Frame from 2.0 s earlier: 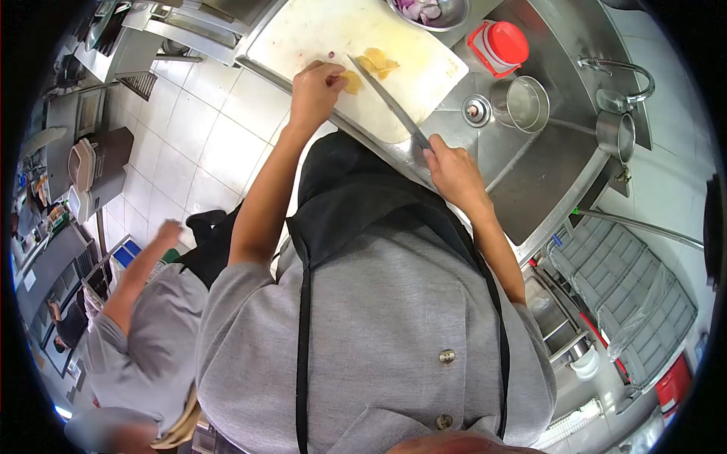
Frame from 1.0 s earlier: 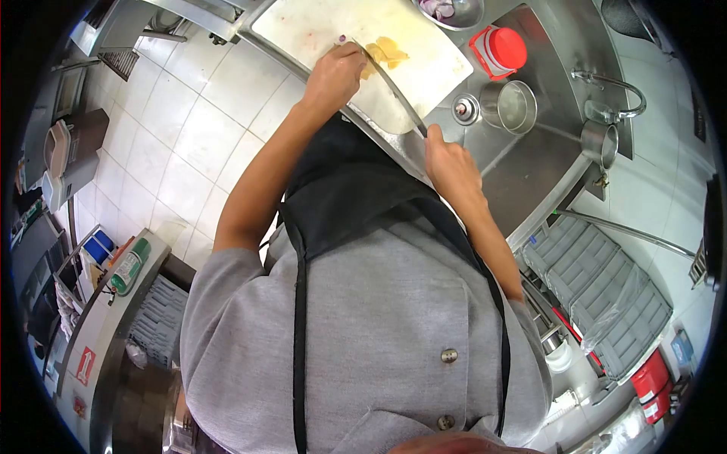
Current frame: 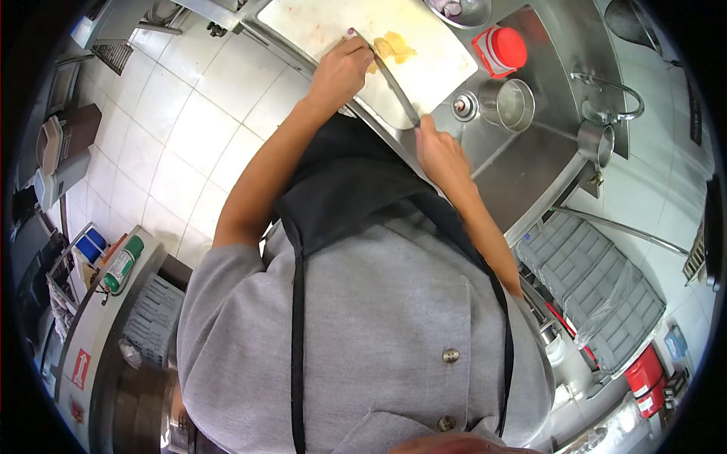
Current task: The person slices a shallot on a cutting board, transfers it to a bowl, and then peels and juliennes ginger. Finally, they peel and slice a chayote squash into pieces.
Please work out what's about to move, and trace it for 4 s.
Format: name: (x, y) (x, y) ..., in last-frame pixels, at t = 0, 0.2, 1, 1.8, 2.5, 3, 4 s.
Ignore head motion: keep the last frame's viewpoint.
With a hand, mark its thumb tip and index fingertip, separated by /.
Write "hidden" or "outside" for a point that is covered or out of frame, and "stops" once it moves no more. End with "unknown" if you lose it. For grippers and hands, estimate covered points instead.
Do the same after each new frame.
chef's knife with orange handle: (406, 103) (406, 101) (407, 111) (401, 112) (399, 113) (422, 112) (425, 134)
left hand: (368, 62)/(371, 58) (365, 59)/(367, 55) (365, 60)/(365, 57) (363, 62)/(365, 59) (360, 65)/(362, 62) (399, 81)/(409, 28) (399, 56)/(401, 40)
right hand: (418, 136)/(428, 134) (417, 129)/(426, 125) (418, 144)/(427, 142) (410, 139)/(421, 136) (408, 138)/(418, 135) (429, 137)/(439, 128) (438, 163)/(452, 151)

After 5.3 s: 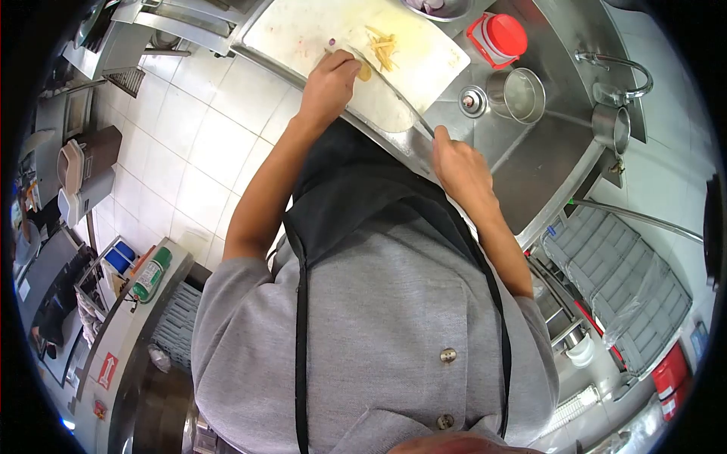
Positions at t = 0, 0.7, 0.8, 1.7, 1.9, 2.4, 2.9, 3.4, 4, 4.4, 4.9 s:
chef's knife with orange handle: (413, 112) (406, 112) (407, 111) (411, 116) (409, 116) (406, 114) (399, 124) (406, 111) (417, 115) (421, 116) (412, 109)
stack of ginger slices: (362, 72) (361, 73) (361, 74) (359, 74) (356, 72) (351, 71) (366, 47) (381, 23) (366, 71) stops
left hand: (357, 70)/(359, 66) (353, 69)/(357, 65) (356, 69)/(358, 64) (352, 71)/(355, 70) (352, 71)/(354, 68) (349, 72)/(350, 70) (392, 50)/(385, 44) (376, 28)/(364, 26) (359, 70)/(361, 64) stops

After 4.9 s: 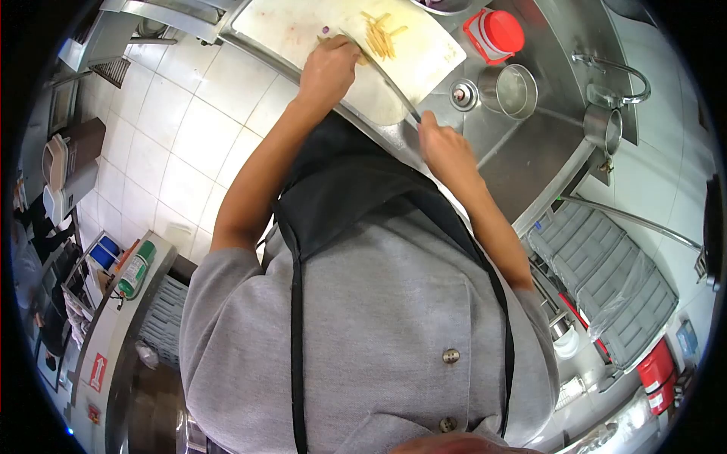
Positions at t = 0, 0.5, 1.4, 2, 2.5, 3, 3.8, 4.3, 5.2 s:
chef's knife with orange handle: (406, 102) (400, 101) (396, 100) (427, 102) (424, 106) (466, 149) (430, 109) (385, 113) (478, 64)
left hand: (355, 56)/(357, 53) (354, 55)/(356, 53) (350, 62)/(355, 60) (376, 56)/outside (389, 49)/(403, 0) (359, 24)/(353, 14) (394, 41)/(370, 14) (382, 38)/(370, 16) outside
right hand: (431, 137)/(433, 131) (414, 126)/(426, 127) (410, 124)/(421, 125) (441, 131)/(456, 124) (443, 133)/(457, 128) (457, 148)/(467, 145) (443, 123)/(439, 137) (393, 120)/(387, 129) (490, 65)/(482, 75)

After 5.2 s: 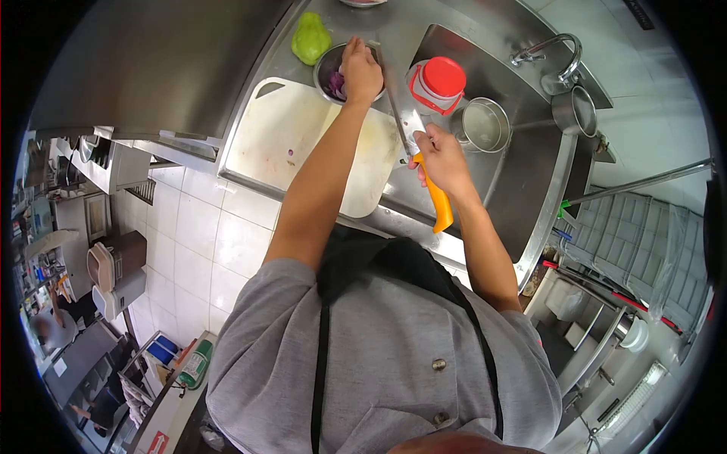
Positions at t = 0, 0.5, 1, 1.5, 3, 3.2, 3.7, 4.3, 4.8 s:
chef's knife with orange handle: (410, 134) (425, 131) (418, 143) (410, 156) (337, 151) (337, 151) (335, 152) (407, 189) (373, 184)
pile of cut ginger: hidden (370, 75) (370, 75) (370, 75) (370, 75) (410, 47) (413, 33) stops
steel bowl of sliced shallot: (344, 75) (344, 75) (344, 75) (344, 75) (366, 72) (405, 41) (404, 33) stops
green chayote squash: (310, 39) (310, 39) (310, 39) (310, 39) (310, 39) (310, 39) (316, 41) (310, 123) (315, 156)
left hand: (367, 49)/(361, 38) (355, 46)/(356, 24) (373, 52)/(356, 31) (262, 89)/(256, 86) (209, 194)/(208, 189) (220, 179)/(218, 174) (324, 41)/(306, 20) (302, 151)/(304, 105) (309, 176)/(304, 140)
right hand: (414, 133)/(414, 143) (431, 139)/(431, 149) unknown

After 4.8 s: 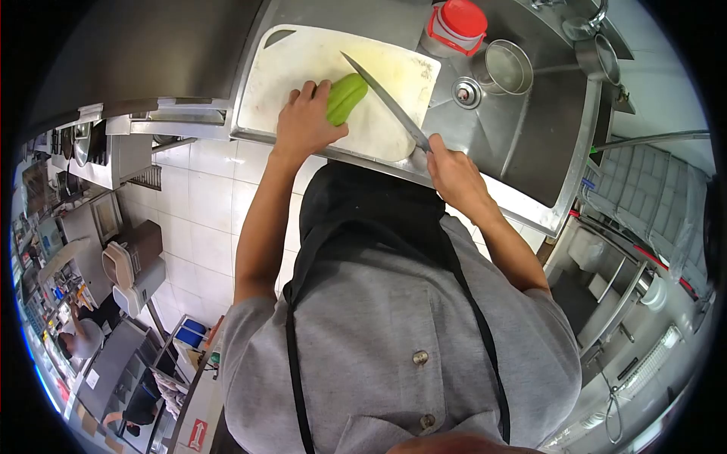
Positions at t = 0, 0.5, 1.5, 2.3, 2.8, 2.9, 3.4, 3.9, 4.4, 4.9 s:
chef's knife with orange handle: (410, 125) (411, 126) (399, 106) (425, 90) (421, 93) (419, 93) (415, 104) (412, 127) (409, 137) (400, 123)
green chayote squash: (342, 99) (342, 99) (325, 89) (319, 103) (322, 105) (324, 105) (345, 98) (355, 86) (363, 86) (361, 83)
small green chayote end piece: hidden hidden (357, 65) (325, 44) (298, 56) stops
left hand: (337, 122)/(327, 84) (337, 121)/(327, 85) (328, 106)/(316, 69) (323, 51)/(331, 39) (333, 80)/(293, 75) (327, 83)/(286, 84) (346, 88)/(336, 68) (353, 67)/(326, 54) (355, 74)/(346, 55) (353, 72)/(348, 55)
right hand: (429, 157)/(436, 150) (439, 164)/(444, 159) (421, 138)/(427, 131) (444, 130)/(451, 123) (435, 129)/(445, 121) (433, 127)/(443, 119) (431, 132)/(436, 130) (426, 148)/(428, 154) (420, 158)/(413, 162) (408, 143)/(405, 150)

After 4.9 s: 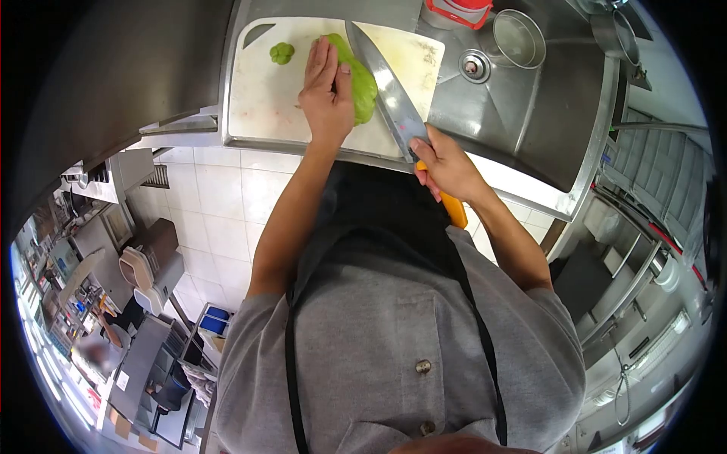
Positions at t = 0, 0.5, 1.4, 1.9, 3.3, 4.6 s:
chef's knife with orange handle: (403, 118) (377, 102) (383, 97) (381, 98) (378, 100) (380, 129)
green chayote squash: (354, 82) (344, 76) (342, 89) (341, 92) (312, 103) (316, 120)
left hand: (344, 66)/(336, 47) (335, 62)/(326, 45) (393, 42)/(392, 27) (392, 42)/(380, 39) (324, 100)/(274, 85) (318, 124)/(301, 101)
right hand: (413, 142)/(410, 147) (380, 120)/(387, 127) (390, 112)/(400, 104) (384, 111)/(396, 104) (398, 123)/(405, 111) (424, 155)/(417, 141)

